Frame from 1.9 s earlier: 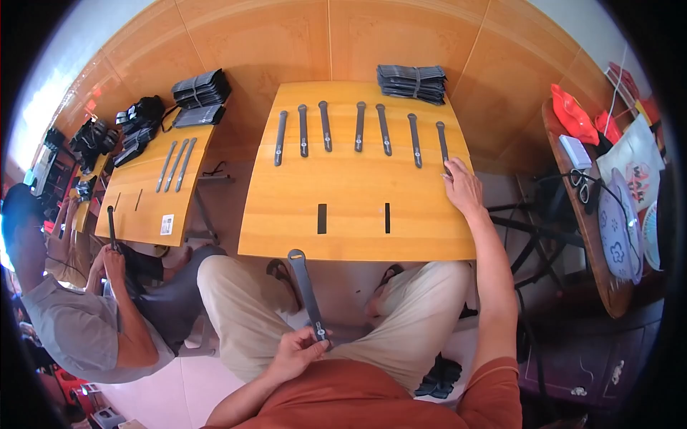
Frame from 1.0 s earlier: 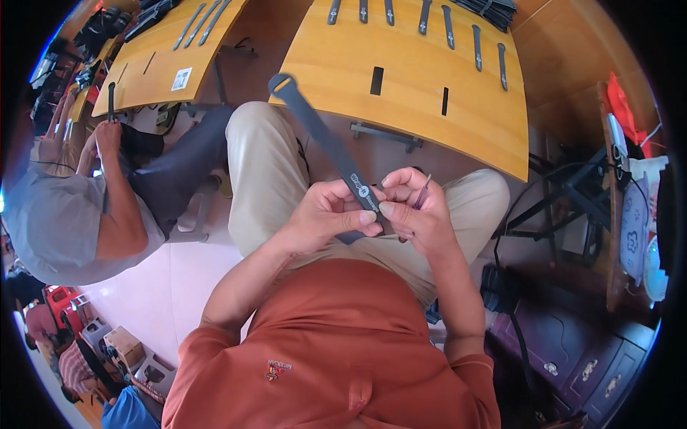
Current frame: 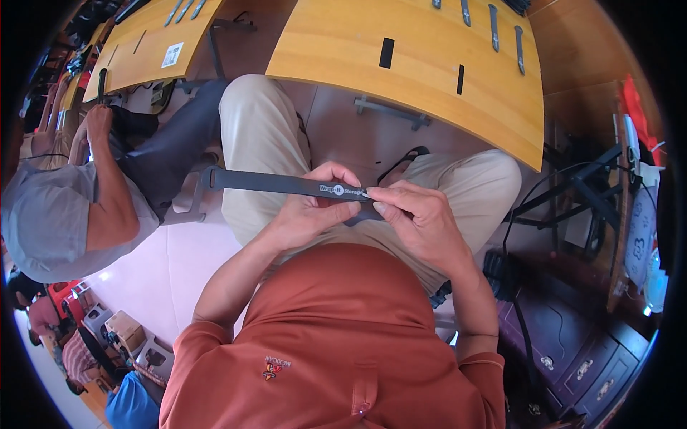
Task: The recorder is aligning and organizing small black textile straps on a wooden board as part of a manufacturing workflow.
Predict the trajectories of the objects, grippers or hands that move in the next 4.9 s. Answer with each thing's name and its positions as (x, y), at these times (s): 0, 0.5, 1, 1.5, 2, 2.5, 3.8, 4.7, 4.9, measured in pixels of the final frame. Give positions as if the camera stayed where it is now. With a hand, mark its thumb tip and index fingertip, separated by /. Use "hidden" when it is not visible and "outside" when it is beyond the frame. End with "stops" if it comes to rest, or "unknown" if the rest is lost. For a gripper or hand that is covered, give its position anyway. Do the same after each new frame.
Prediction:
dark gray strap with white logo: (284, 184) (289, 184) (287, 186) (289, 185) (290, 190) (292, 211) (304, 228) (314, 230) (321, 218)
left hand: (358, 208)/(353, 186) (361, 201)/(357, 181) (359, 200)/(356, 181) (358, 197)/(357, 181) (360, 194)/(356, 181) (350, 194)/(347, 182) (356, 204)/(353, 193) stops
right hand: (384, 205)/(372, 191) (382, 203)/(370, 190) (380, 204)/(370, 192) (380, 200)/(368, 189) (377, 199)/(368, 186) stops

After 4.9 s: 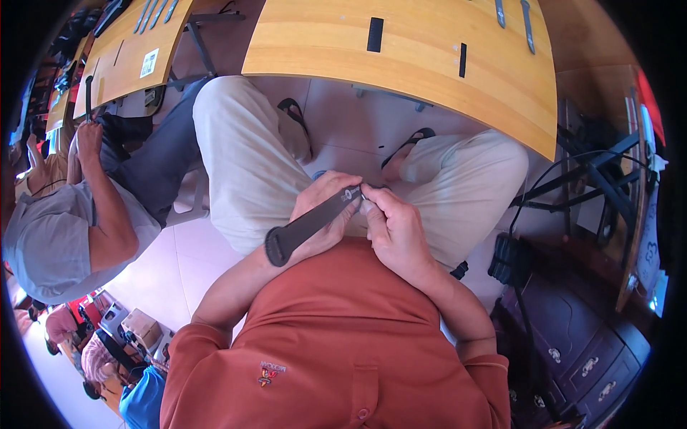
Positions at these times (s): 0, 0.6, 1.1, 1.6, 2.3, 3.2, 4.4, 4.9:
dark gray strap with white logo: (313, 221) (337, 197) (337, 204) (350, 217) (373, 167) (364, 136) (310, 131) (332, 137)
left hand: (355, 202)/(359, 182) (357, 204)/(362, 181) (357, 201)/(362, 178) (353, 207)/(357, 183) (349, 198)/(353, 173) (336, 207)/(326, 208) (346, 229)/(347, 227) (351, 229)/(348, 232)
right hand: (371, 202)/(361, 185) (371, 203)/(364, 186) (371, 202)/(363, 187) (374, 203)/(365, 186) (370, 198)/(361, 188) (386, 200)/(375, 184) (357, 206)/(358, 205) (383, 181)/(390, 181)

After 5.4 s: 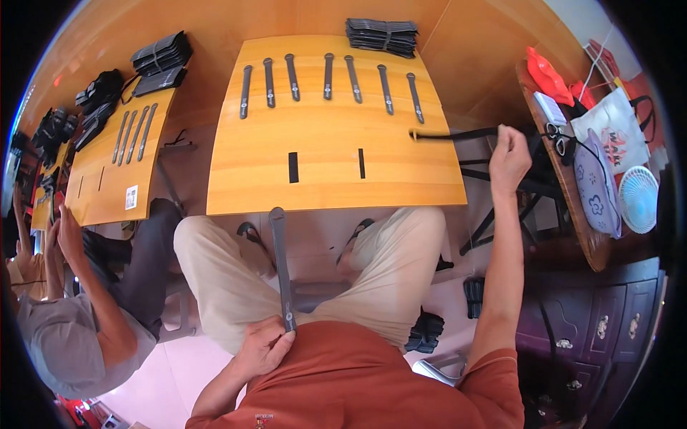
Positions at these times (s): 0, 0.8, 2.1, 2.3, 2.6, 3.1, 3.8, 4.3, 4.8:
dark gray strap with white logo: (283, 272) (267, 246) (223, 245) (222, 245) (204, 250) (218, 272) (219, 292) (220, 293) (225, 311)
dark gray strap with white logo: (456, 135) (472, 149) (231, 176) stops
small thin metal tool: hidden hidden (277, 244) (279, 250) (279, 263) (279, 281) (283, 285) (285, 286) hidden
left hand: (293, 335)/(288, 338) (285, 311)/(288, 313) (267, 293)/(262, 289) (264, 288)/(262, 287) (253, 278)/(246, 269) (268, 287)/(268, 279) (279, 293)/(278, 282) (282, 294)/(279, 283) (286, 300)/(281, 290)
right hand: (499, 127)/(501, 129) (487, 183)/(491, 180) (251, 269)/(250, 259) (251, 271)/(250, 261) (275, 266)/(271, 255) (284, 283)/(278, 275) (290, 286)/(282, 279) (291, 288)/(284, 281) (303, 291)/(288, 286)

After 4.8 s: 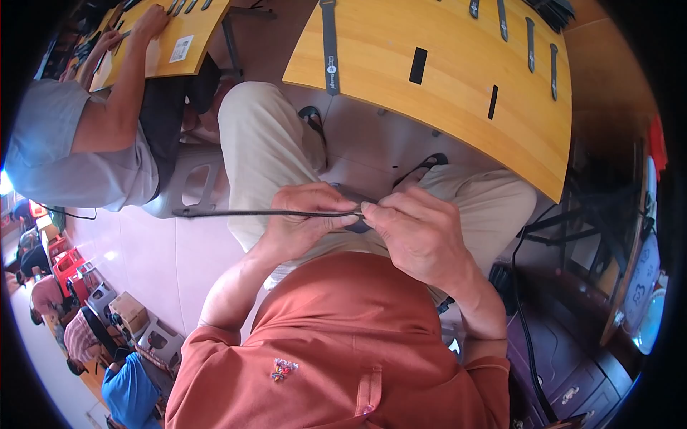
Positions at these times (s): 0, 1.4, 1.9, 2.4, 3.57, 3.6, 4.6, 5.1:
dark gray strap with white logo: (268, 212) (331, 248) (327, 253) (315, 262) (313, 266) (316, 265) (370, 192) (396, 205)
left hand: (352, 221)/(352, 206) (357, 201)/(363, 198) (362, 199)/(366, 216) (358, 212)/(360, 228) (356, 228)/(355, 244) (355, 226)/(354, 243) (355, 221)/(355, 209) (359, 208)/(363, 193)
right hand: (383, 220)/(369, 207) (377, 217)/(383, 208) (377, 220)/(382, 214) (367, 223)/(370, 220) (378, 230)/(369, 213) (380, 228)/(371, 212) (372, 229)/(366, 212) (375, 220)/(371, 200)

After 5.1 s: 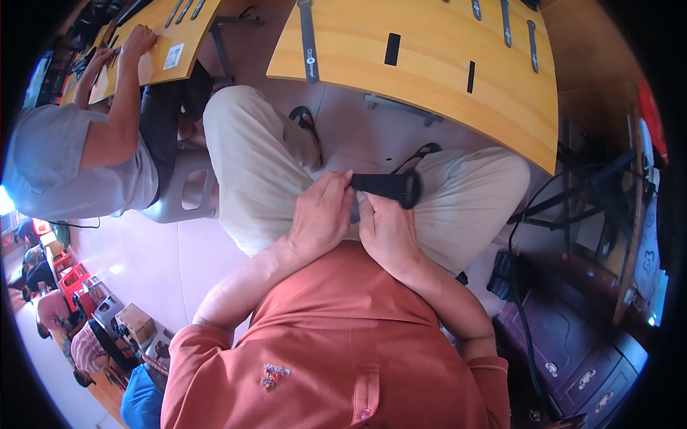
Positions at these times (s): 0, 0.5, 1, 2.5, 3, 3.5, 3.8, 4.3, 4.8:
dark gray strap with white logo: (384, 186) (345, 156) (337, 164) (349, 188) (350, 198) (284, 208) (331, 205) (336, 216) (347, 207)
dark gray strap with white logo: hidden hidden hidden (375, 189) (381, 210) (541, 140) (588, 119) (544, 125) (547, 127)
small thin metal tool: hidden hidden hidden hidden hidden (624, 198) (620, 188) (613, 170) (604, 151)
left hand: (348, 191)/(350, 176) (349, 188)/(343, 187) (340, 208)/(332, 205) (350, 215)/(337, 221) (346, 244)/(335, 247) (294, 260)/(286, 262) (314, 261)/(307, 263) (331, 255)/(326, 259) (338, 233)/(327, 240)
right hand: (365, 202)/(359, 183) (367, 192)/(361, 175) (375, 214)/(357, 190) (394, 188)/(395, 182) (420, 182)/(410, 185) (619, 170)/(617, 170) (599, 154)/(603, 154) (526, 155)/(535, 145) (600, 165)/(605, 155)

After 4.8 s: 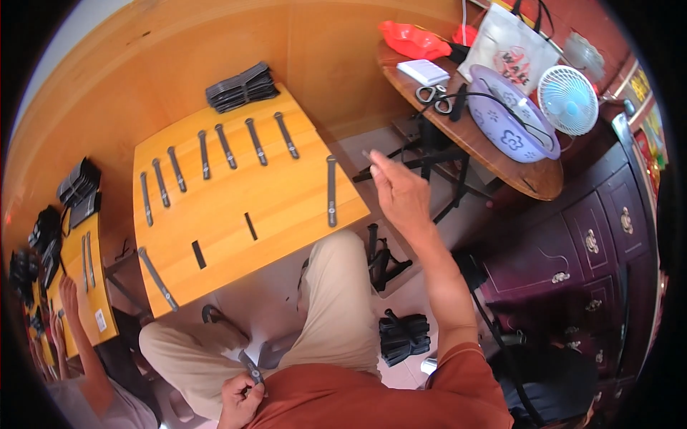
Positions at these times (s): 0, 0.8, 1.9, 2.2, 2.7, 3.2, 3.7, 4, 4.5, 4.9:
dark gray strap with white logo: (250, 366) (260, 348) (264, 355) (257, 343) (240, 307) (233, 288) (229, 244) (227, 234) stops
left hand: (258, 384)/(256, 391) (269, 373)/(264, 380) (284, 382)/(279, 386) (277, 369)/(274, 367) (253, 340)/(250, 326) (197, 296)/(204, 293) (196, 259)/(198, 262) (193, 249)/(196, 252) stops
right hand: (376, 171)/(375, 156) (463, 135)/(471, 131) outside (285, 383)/(276, 362) (265, 338)/(266, 334) (274, 277)/(273, 275) (268, 222)/(266, 223) (264, 212)/(265, 209) (269, 209)/(270, 206) (269, 209)/(270, 205)

